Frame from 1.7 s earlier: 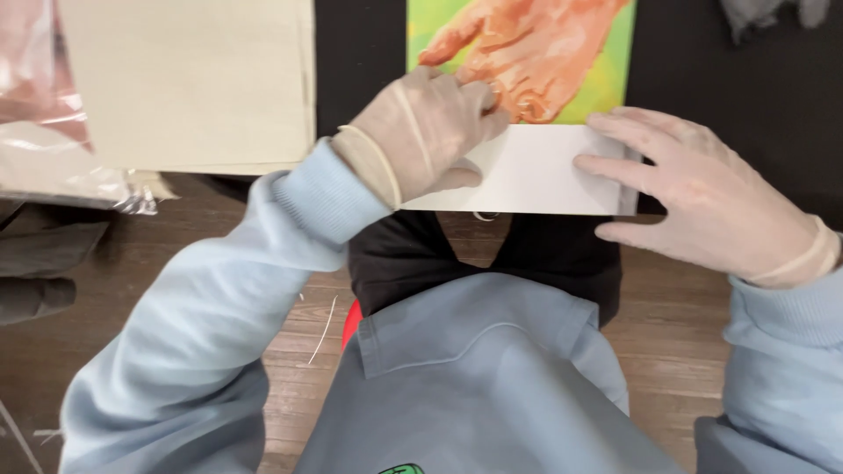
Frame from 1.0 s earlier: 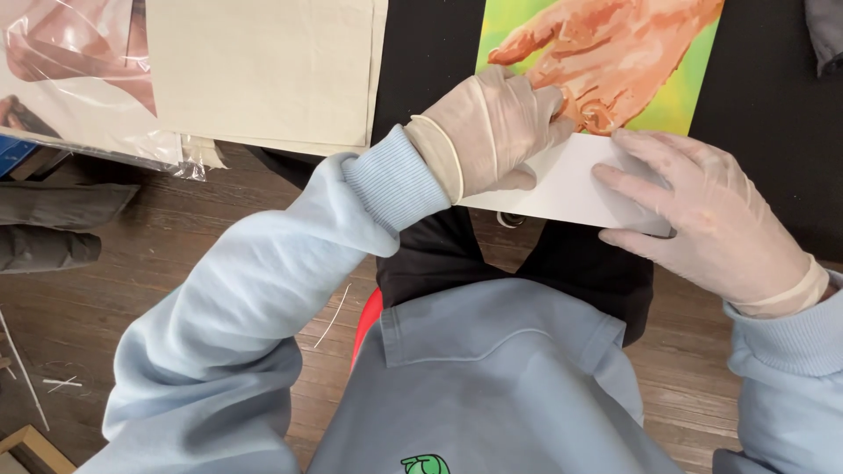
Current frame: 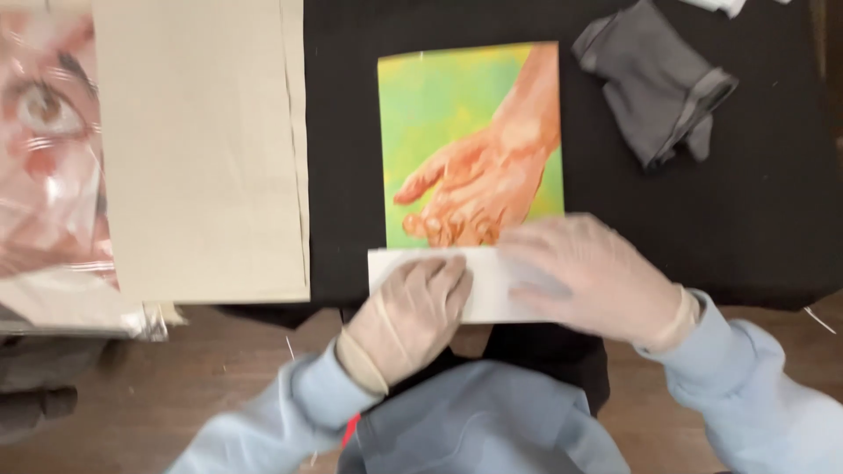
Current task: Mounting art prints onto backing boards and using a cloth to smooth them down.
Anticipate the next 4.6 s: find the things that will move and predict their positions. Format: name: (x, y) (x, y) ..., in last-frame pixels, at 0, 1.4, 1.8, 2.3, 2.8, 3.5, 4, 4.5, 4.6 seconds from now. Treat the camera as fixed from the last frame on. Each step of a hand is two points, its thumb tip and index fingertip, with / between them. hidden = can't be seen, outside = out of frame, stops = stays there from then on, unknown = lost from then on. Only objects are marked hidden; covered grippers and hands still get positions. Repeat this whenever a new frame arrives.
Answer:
white rectangular board: (474, 284) (431, 284) (458, 275) (469, 278) (479, 280) (455, 276) (474, 299) (804, 179) (782, 187)
right hand: (519, 293)/(505, 239) (408, 166)/(381, 125) (421, 162)/(387, 122) (419, 162)/(381, 122) (441, 173)/(405, 136) (533, 293)/(527, 233) (551, 335)/(537, 267) (804, 262)/(803, 249) (769, 266)/(775, 264)

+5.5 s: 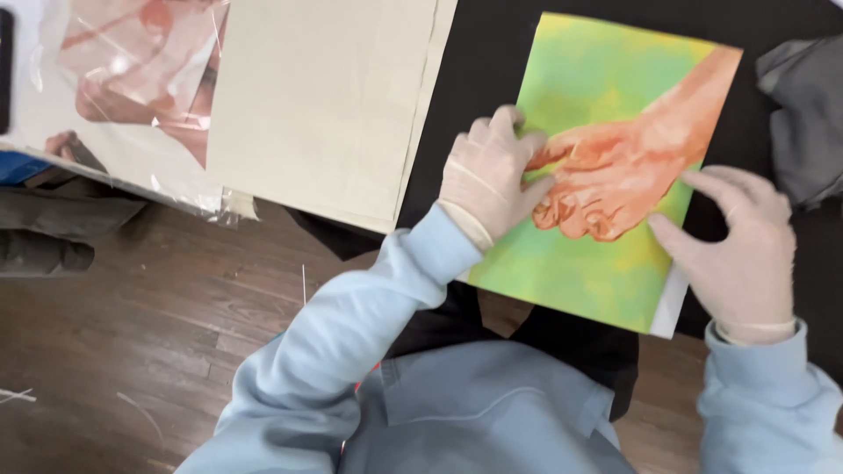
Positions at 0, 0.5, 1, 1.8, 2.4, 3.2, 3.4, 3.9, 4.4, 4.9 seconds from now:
green art print of a hand: (606, 171) (606, 183) (611, 174) (618, 177) (616, 186) (606, 198) stops
left hand: (544, 181)/(535, 141) (544, 180)/(540, 138) (546, 175)/(539, 131) (547, 177)/(540, 131) (548, 181)/(544, 142) (501, 297)/(526, 279) (501, 295)/(524, 280) (491, 298)/(521, 274) (483, 281)/(508, 270) (494, 283)/(519, 266)
right hand: (658, 222)/(686, 187) (663, 223)/(699, 194) (662, 223)/(695, 183) (665, 221)/(694, 181) (666, 225)/(698, 184) (665, 267)/(681, 253) (618, 336)/(618, 299) (620, 331)/(617, 301) (618, 329)/(616, 298) (630, 335)/(633, 299)

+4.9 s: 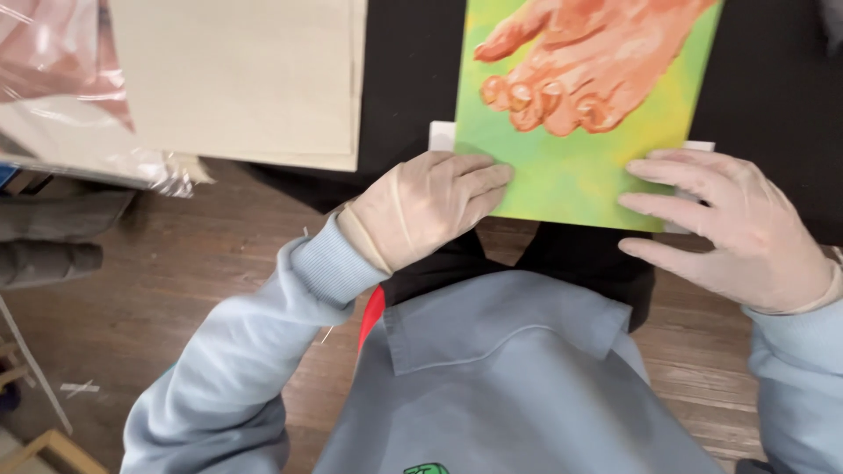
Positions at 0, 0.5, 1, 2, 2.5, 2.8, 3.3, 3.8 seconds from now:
white rectangular board: hidden hidden hidden (568, 157) (566, 163) (565, 163) (559, 170) (558, 173)
left hand: (474, 206)/(500, 181) (482, 209)/(500, 179) (473, 210)/(497, 180) (473, 223)/(500, 188) (470, 223)/(493, 197) (477, 220)/(505, 193) (478, 220)/(500, 192) (489, 216)/(510, 167)

